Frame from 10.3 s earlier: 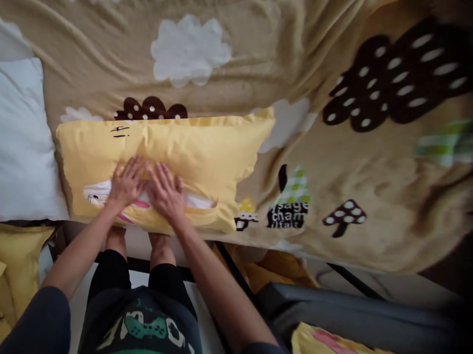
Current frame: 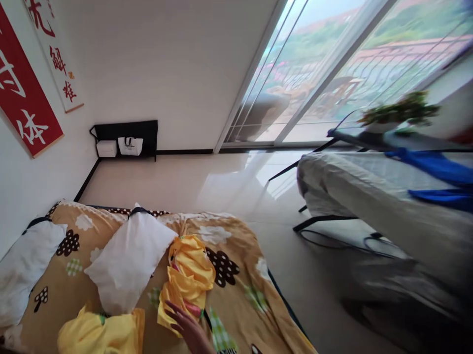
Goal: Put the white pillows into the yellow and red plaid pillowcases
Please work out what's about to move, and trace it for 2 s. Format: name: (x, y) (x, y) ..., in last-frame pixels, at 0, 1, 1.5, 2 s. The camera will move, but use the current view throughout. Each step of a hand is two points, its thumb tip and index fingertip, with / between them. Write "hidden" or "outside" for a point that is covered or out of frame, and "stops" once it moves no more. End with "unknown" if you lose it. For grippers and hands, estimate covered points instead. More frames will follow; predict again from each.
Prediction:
yellow rabbit-print pillowcase: (188, 278) (230, 230) (246, 211) (171, 239)

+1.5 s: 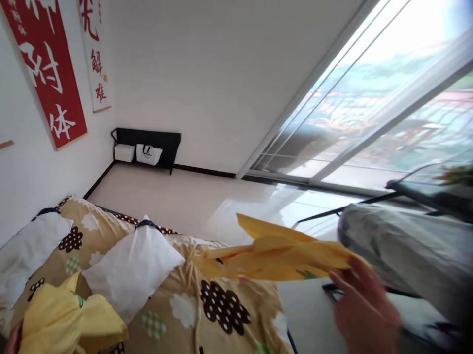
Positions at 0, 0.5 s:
yellow rabbit-print pillowcase: (277, 256) (190, 271)
right hand: (320, 268)/(335, 254) (109, 294)/(102, 293)

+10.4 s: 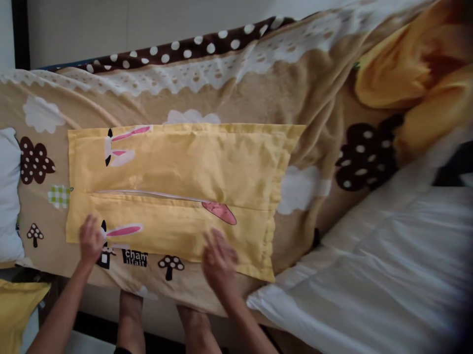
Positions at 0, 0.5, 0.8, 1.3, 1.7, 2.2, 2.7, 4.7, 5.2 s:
white pillow with navy band: (384, 270) (384, 270) (384, 270) (384, 270) (384, 270) (384, 270) (384, 270) hidden (219, 307)
left hand: (99, 232)/(100, 219) (83, 228)/(73, 217) (139, 178)/(139, 162) (107, 150)/(99, 136) (108, 151)/(100, 138) (104, 148)/(96, 131) (84, 235)/(72, 225) unknown
right hand: (206, 250)/(201, 233) (237, 248)/(252, 236) (154, 183)/(151, 169) (215, 155)/(232, 137) (210, 160)/(218, 142) (152, 188)/(150, 172) (230, 226)/(240, 210) (290, 285)/(272, 254) (178, 276)/(183, 230)

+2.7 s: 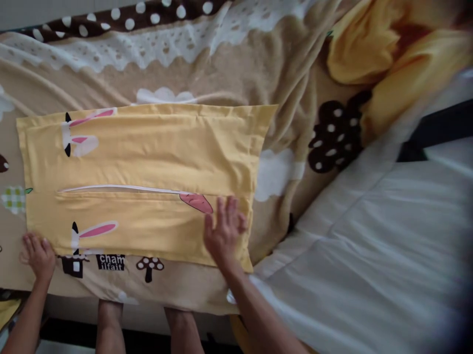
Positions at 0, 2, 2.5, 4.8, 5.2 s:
yellow rabbit-print pillowcase: (144, 184) (144, 184) (144, 184) (107, 149) (124, 146)
white pillow with navy band: (373, 246) hidden (196, 302) (229, 213) (232, 212)
right hand: (204, 216)/(213, 198) (263, 284)/(243, 247) (138, 288)/(147, 228) (68, 223)/(55, 210) (129, 199)/(125, 175)

